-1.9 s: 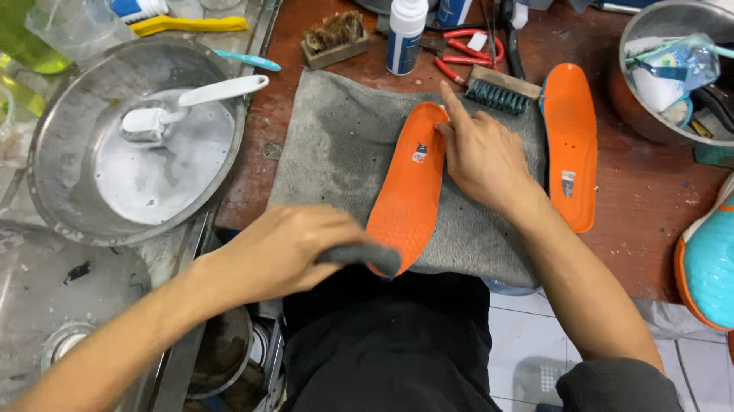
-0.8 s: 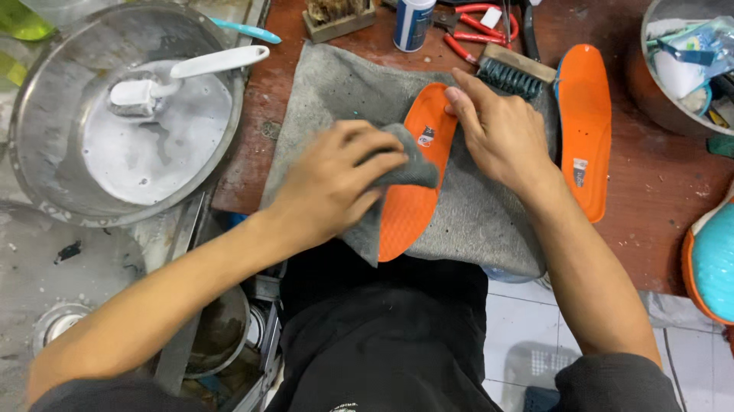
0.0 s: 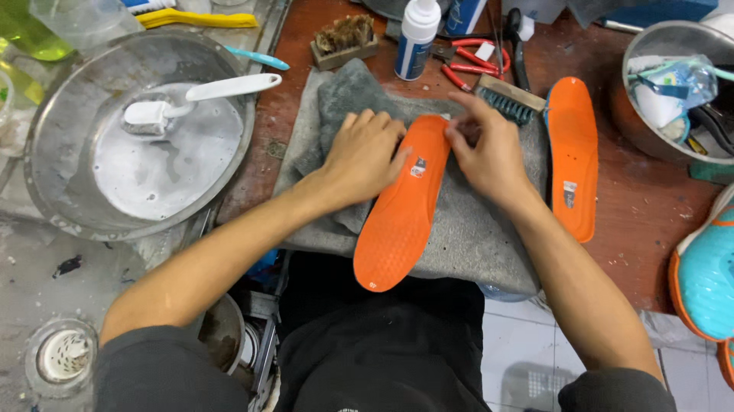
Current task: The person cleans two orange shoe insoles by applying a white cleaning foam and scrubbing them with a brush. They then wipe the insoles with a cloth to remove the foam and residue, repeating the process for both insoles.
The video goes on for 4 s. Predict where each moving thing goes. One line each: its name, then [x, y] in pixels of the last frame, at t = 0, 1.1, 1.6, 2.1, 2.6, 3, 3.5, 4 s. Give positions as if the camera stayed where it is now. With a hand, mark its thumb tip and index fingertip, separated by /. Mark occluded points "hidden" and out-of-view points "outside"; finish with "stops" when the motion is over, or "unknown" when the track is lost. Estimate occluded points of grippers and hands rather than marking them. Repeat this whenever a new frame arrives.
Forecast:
orange shoe insole: [404, 201] [406, 189] [386, 193] [394, 214] [400, 218] [409, 223] [405, 226] [394, 187]
small dark grey cloth: [350, 109] [333, 105] [488, 58] [438, 104] [559, 92] [469, 94] [448, 126] [454, 148]
left hand: [409, 160]/[401, 143] [410, 121]/[415, 125] [411, 132]/[405, 132] [431, 169]/[422, 173] [435, 166]/[410, 173] [447, 180]/[428, 182] [444, 196]/[427, 190] [418, 142]/[415, 126]
right hand: [449, 139]/[453, 98] [463, 92]/[455, 67] [559, 49]/[530, 50] [451, 77]/[448, 83] [653, 47]/[626, 50] [483, 66]/[474, 74] [447, 103]/[456, 136] [445, 104]/[437, 94]

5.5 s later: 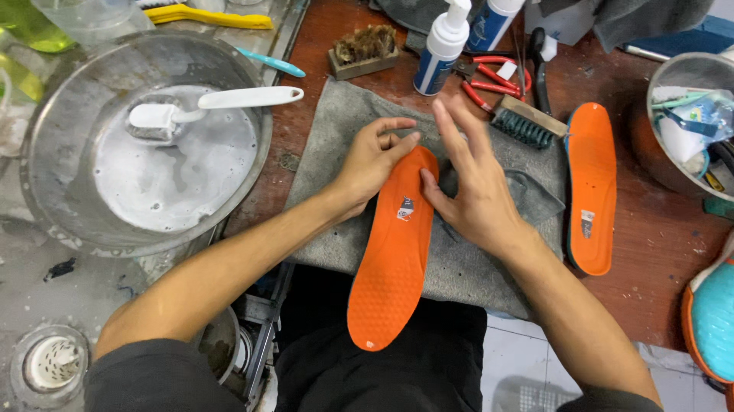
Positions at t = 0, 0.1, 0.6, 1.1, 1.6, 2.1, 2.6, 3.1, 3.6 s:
orange shoe insole: [393, 245] [394, 244] [423, 229] [473, 254] [466, 257] [484, 205] [494, 211] [496, 220] [494, 224]
wooden brush with dark green bristles: [529, 122] [529, 122] [529, 122] [529, 122] [529, 122] [507, 126] [572, 82] [494, 118] [491, 133]
left hand: [420, 142]/[417, 130] [420, 141]/[417, 128] [431, 125]/[433, 111] [456, 179]/[466, 138] [451, 213]/[456, 167] [433, 168]/[427, 150] [430, 171]/[437, 154] [430, 187]/[445, 154] [432, 185]/[438, 170]
right hand: [424, 170]/[438, 109] [423, 171]/[436, 119] [444, 159]/[456, 126] [477, 166]/[481, 152] [469, 177]/[470, 166] [527, 133]/[530, 129] [614, 87]/[584, 64] [512, 140]/[522, 100] [505, 155]/[518, 116]

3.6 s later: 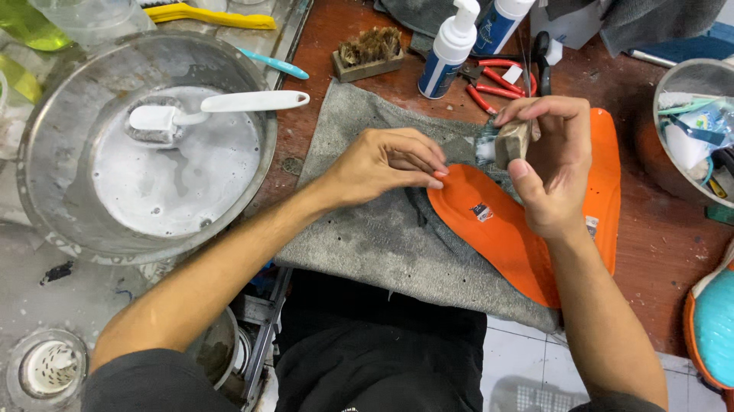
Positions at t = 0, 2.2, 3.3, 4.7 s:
orange shoe insole: [502, 232] [588, 306] [510, 286] [423, 260]
small dark grey cloth: [453, 235] hidden [490, 173] [499, 157]
left hand: [439, 192]/[445, 177] [456, 200]/[459, 187] [468, 197]/[469, 196] [476, 222]/[489, 209]
right hand: [517, 166]/[529, 125] [522, 185]/[536, 177] [504, 182]/[497, 158] [520, 85]/[548, 146]

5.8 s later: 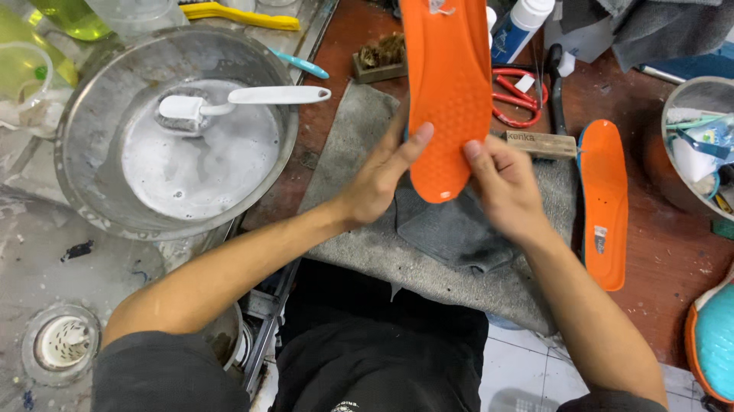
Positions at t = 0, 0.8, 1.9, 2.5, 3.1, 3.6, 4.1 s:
orange shoe insole: [447, 74] [447, 75] [461, 94] [467, 108] [460, 136] [439, 176] [436, 191]
wooden brush with dark green bristles: [539, 145] [539, 145] [539, 145] [539, 145] [535, 142] [533, 125] [514, 120]
left hand: [429, 131]/[436, 80] [398, 101]/[458, 100] [411, 108]/[474, 130] [425, 121]/[468, 107] [431, 141]/[453, 130] [437, 141]/[464, 108] [444, 151]/[479, 122]
right hand: [470, 148]/[453, 167] [532, 114]/[538, 123] [590, 349]/[578, 324] [583, 275]/[608, 248] [534, 172]/[536, 136] [551, 141]/[564, 115] [534, 133]/[535, 119]

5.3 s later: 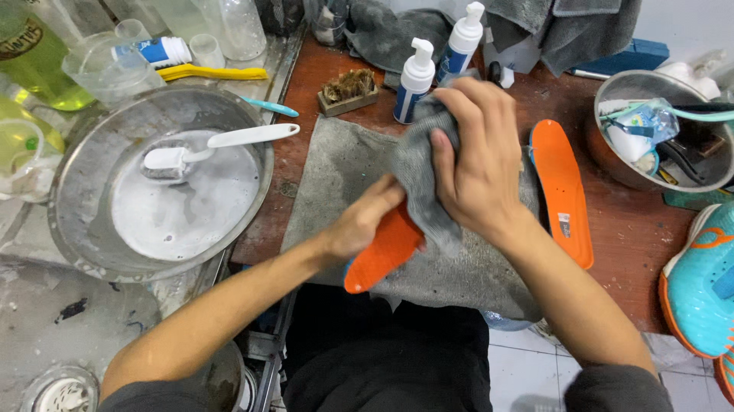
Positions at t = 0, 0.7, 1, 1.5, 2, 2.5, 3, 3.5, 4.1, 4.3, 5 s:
orange shoe insole: [392, 237] [376, 146] [389, 158] [408, 176] [409, 207] [391, 230] [432, 189] [413, 130] [389, 122] [391, 126] [409, 135]
small dark grey cloth: [430, 172] [489, 165] [459, 184] stops
left hand: [407, 195]/[417, 198] [350, 129]/[375, 107] [367, 139]/[386, 110] [389, 156]/[417, 133] [406, 172]/[426, 152] [414, 159]/[430, 162] [429, 186]/[443, 182] [372, 138]/[438, 155] [360, 130]/[419, 136] [365, 134]/[421, 140] [381, 145]/[434, 158]
right hand: [442, 135]/[442, 99] [499, 111]/[499, 118] [492, 195]/[528, 134] [477, 119]/[481, 78] [469, 144]/[469, 133] [440, 163]/[443, 156] [497, 127]/[513, 125] [464, 137]/[468, 141] [458, 182]/[518, 120] [478, 187]/[570, 112] [472, 156]/[479, 129]

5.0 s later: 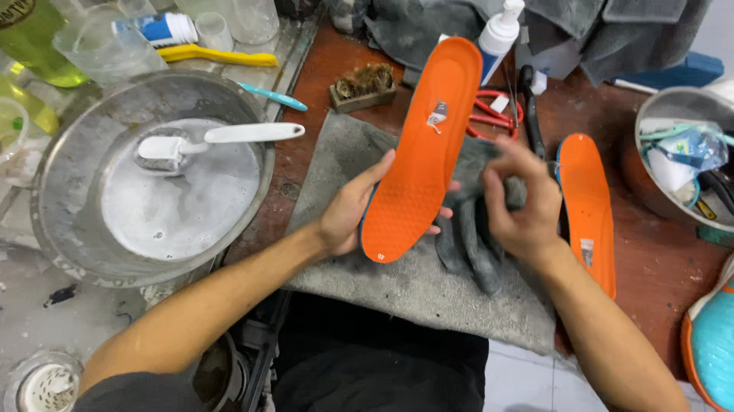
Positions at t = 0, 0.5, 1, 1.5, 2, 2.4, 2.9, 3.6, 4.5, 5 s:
orange shoe insole: [424, 149] [441, 166] [442, 170] [436, 165] [465, 202] [460, 202] [527, 143] outside outside outside
left hand: [392, 158]/[450, 176] [404, 174]/[458, 194] [408, 178]/[458, 200] [401, 174]/[455, 190] [429, 202]/[461, 218] [427, 202]/[459, 221] [403, 178]/[431, 170] [418, 187]/[443, 173] [409, 176]/[400, 113] [417, 189]/[418, 134]
right hand: [493, 177]/[505, 149] [492, 186]/[537, 149] [579, 293]/[538, 245] [482, 166]/[503, 121] [558, 145]/[533, 166] [533, 136]/[529, 147] [652, 114]/[622, 133] outside [520, 284]/[536, 216] [564, 235]/[586, 198]

